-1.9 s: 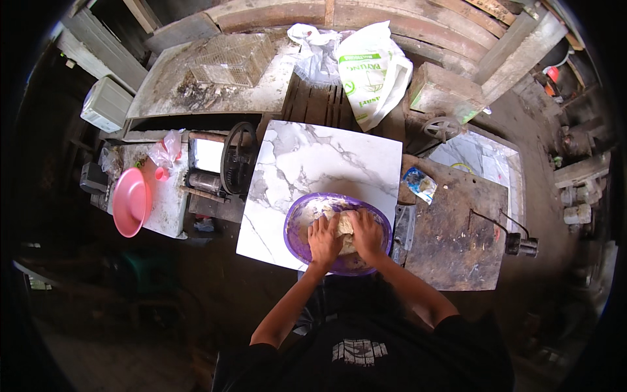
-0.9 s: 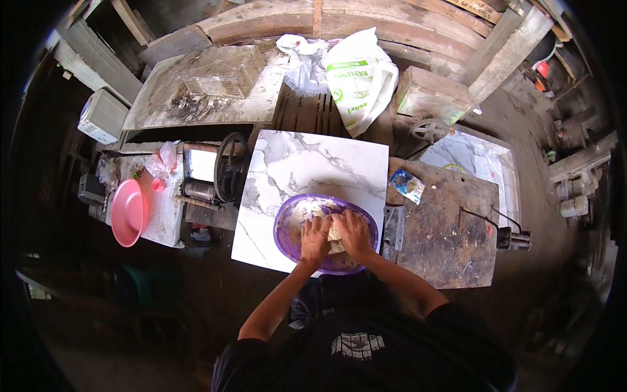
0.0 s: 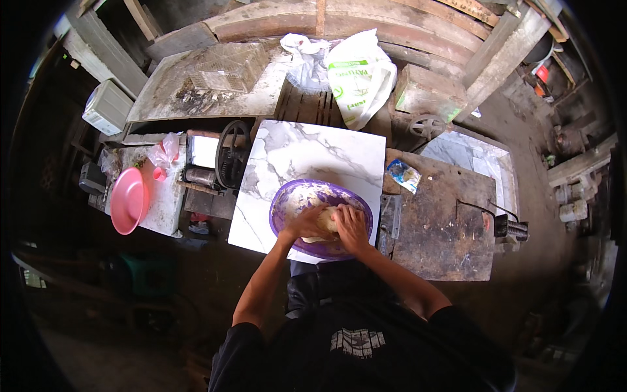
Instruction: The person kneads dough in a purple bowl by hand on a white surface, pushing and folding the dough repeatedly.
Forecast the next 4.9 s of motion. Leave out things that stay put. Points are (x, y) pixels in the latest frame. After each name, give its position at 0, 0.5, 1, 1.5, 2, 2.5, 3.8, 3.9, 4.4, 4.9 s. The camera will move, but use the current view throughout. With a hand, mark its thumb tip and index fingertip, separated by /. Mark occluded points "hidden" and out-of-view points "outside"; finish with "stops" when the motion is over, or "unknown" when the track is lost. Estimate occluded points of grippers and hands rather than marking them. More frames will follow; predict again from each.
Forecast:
purple plastic bowl: (321, 219) (321, 219) (321, 219) (321, 219) (315, 214) (316, 213) (306, 210) stops
lump of pale dough: (327, 223) (333, 237) (326, 233) (322, 226) (323, 229) (319, 220) (320, 262) (321, 261) (324, 250) (315, 240)
left hand: (332, 244)/(328, 209) (334, 251)/(330, 224) (325, 254)/(325, 222) (316, 239)/(316, 208) (285, 201)/(298, 176) (291, 211)/(288, 197) (318, 249)/(321, 246) (319, 244)/(320, 246) (323, 230)/(320, 237) (296, 226)/(293, 238)
right hand: (337, 231)/(334, 217) (339, 255)/(333, 221) (334, 248)/(330, 220) (335, 243)/(328, 215) (339, 240)/(329, 219) (330, 240)/(330, 217) (324, 247)/(333, 245) (324, 243)/(334, 241) (325, 228)/(335, 227) (328, 205)/(331, 203)

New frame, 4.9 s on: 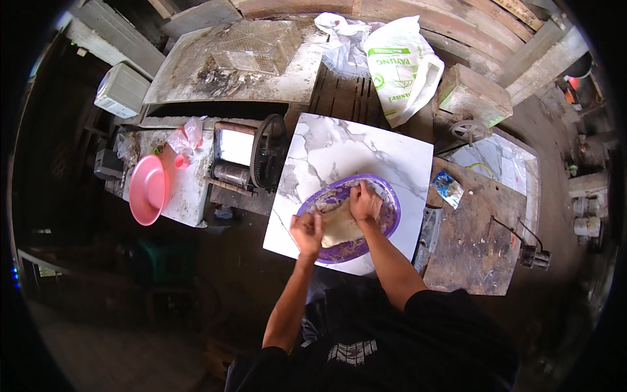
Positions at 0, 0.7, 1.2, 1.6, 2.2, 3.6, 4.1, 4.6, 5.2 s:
lump of pale dough: (339, 224) (335, 198) (339, 219) (338, 210) (348, 212) (354, 219) (348, 222) (352, 225) (353, 223)
left hand: (322, 211)/(318, 223) (321, 185)/(323, 186) (318, 200)/(325, 207) (315, 188)/(321, 195) (325, 192)/(327, 196) (336, 200)/(336, 202) (330, 202)/(330, 206) (333, 205)/(334, 207) (339, 199)/(339, 202)
right hand: (355, 190)/(359, 188) (331, 208)/(334, 184) (337, 217)/(341, 206) (333, 210)/(338, 196) (363, 176)/(360, 179) (357, 184)/(359, 182) (347, 201)/(349, 198) (353, 195)/(352, 194) (369, 196)/(367, 206)

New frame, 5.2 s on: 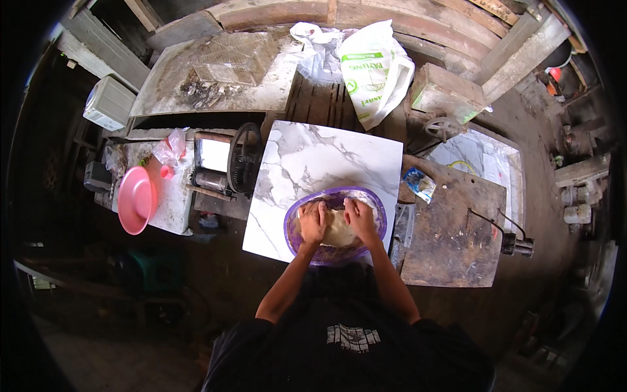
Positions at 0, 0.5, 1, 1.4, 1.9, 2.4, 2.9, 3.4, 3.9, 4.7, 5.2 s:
purple plastic bowl: (335, 226) (335, 226) (335, 226) (335, 226) (335, 226) (335, 226) (335, 226) (335, 226) (335, 226) (333, 210) (336, 214)
lump of pale dough: (336, 228) (327, 220) (328, 214) (328, 197) (337, 209) (336, 224) (328, 205) (326, 208) (332, 222) (329, 193) (334, 197)
left hand: (321, 206)/(322, 209) (322, 240)/(323, 199) (325, 221)/(317, 203) (320, 197)/(312, 188) (337, 236)/(319, 183) (340, 236)/(328, 207) (327, 209)/(321, 189) (319, 199)/(319, 190) (317, 212)/(322, 212) (306, 196)/(293, 179) (304, 206)/(293, 183)
right hand: (350, 201)/(349, 211) (330, 238)/(331, 204) (335, 222)/(334, 203) (334, 196)/(341, 185) (346, 229)/(341, 186) (343, 241)/(334, 213) (332, 214)/(331, 191) (325, 229)/(324, 200) (334, 230)/(335, 214) (315, 195)/(315, 170) (317, 205)/(316, 190)

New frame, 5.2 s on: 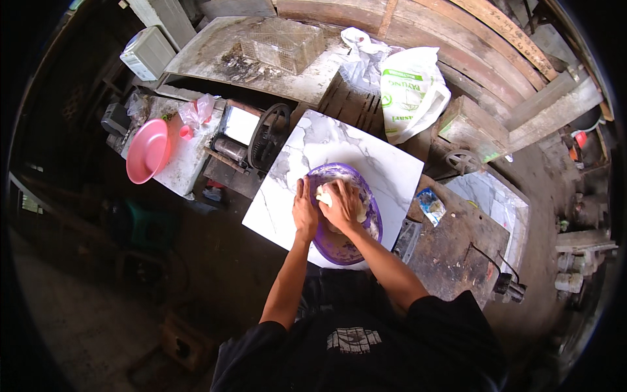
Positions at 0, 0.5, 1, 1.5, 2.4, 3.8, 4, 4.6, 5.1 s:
purple plastic bowl: (342, 214) (340, 208) (340, 212) (342, 205) (346, 211) (344, 208) (344, 206) (376, 217) (417, 260)
lump of pale dough: (341, 203) (346, 225) (350, 224) (348, 207) (357, 226) (347, 215) (346, 216) (377, 214) (406, 250)
left hand: (310, 204)/(304, 179) (302, 191)/(302, 166) (307, 209)/(302, 186) (315, 207)/(304, 183) (316, 218)/(310, 195) (317, 225)/(299, 202) (318, 233)/(302, 210) (343, 210)/(340, 181) (379, 233)/(384, 211)
right hand: (322, 206)/(325, 192) (337, 226)/(346, 214) (328, 223)/(333, 225) (325, 196)/(332, 200) (330, 226)/(337, 223) (320, 218)/(332, 203) (318, 218)/(329, 208) (361, 215)/(371, 214) (387, 251)/(397, 252)

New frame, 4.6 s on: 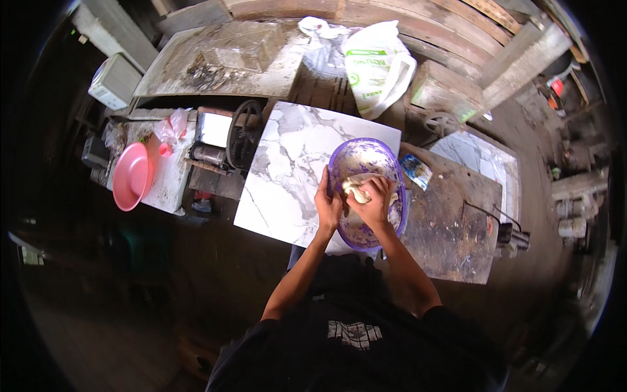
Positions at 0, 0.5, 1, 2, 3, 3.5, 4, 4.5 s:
purple plastic bowl: (366, 194) (403, 226) (382, 220) (394, 223) (381, 231) (374, 206) (373, 207) (380, 224)
lump of pale dough: (367, 194) (403, 224) (386, 225) (393, 229) (381, 237) (378, 218) (376, 220) (380, 228)
left hand: (333, 196)/(325, 169) (374, 212)/(375, 190) (355, 212)/(352, 188) (365, 217)/(363, 191) (355, 221)/(351, 201) (344, 201)/(341, 184) (344, 199)/(340, 183) (350, 222)/(348, 205)
right hand: (352, 198)/(362, 194) (385, 229)/(395, 227) (364, 223)/(376, 212) (388, 219)/(395, 228) (364, 217)/(370, 221) (368, 209)/(375, 217) (353, 230)/(367, 215) (358, 218)/(367, 216)

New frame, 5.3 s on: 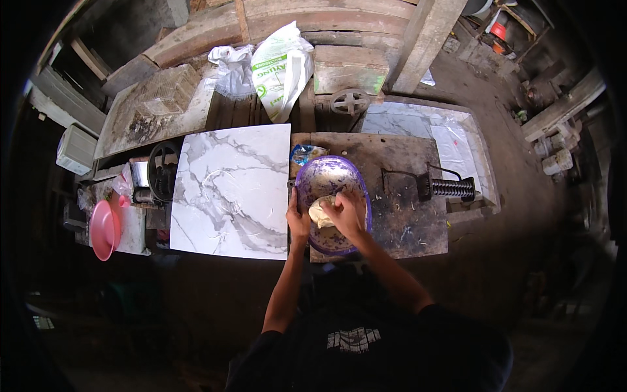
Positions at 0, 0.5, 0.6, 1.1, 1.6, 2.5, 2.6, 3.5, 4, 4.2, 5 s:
purple plastic bowl: (332, 206) (341, 220) (344, 224) (343, 209) (335, 205) (339, 213) (338, 208) (333, 213) (340, 221) (333, 210) (325, 209)
lump of pale dough: (328, 211) (340, 227) (342, 226) (341, 202) (333, 217) (337, 209) (337, 208) (337, 224) (336, 212) (331, 202) (322, 220)
left hand: (301, 206)/(295, 190) (309, 223)/(301, 210) (312, 227)/(304, 215) (310, 208)/(304, 194) (303, 207)/(295, 190) (306, 215)/(301, 200) (304, 207)/(299, 192) (300, 213)/(294, 200) (306, 224)/(302, 209) (298, 210)/(293, 195) (293, 207)/(287, 194)
right hand: (325, 213)/(332, 207) (321, 240)/(326, 221) (322, 233)/(329, 219) (321, 200)/(329, 194) (318, 219)/(325, 206) (325, 195)/(327, 189) (337, 196)/(336, 188) (330, 225)/(331, 214) (325, 195)/(326, 194) (344, 180)/(341, 181) (313, 241)/(315, 210)

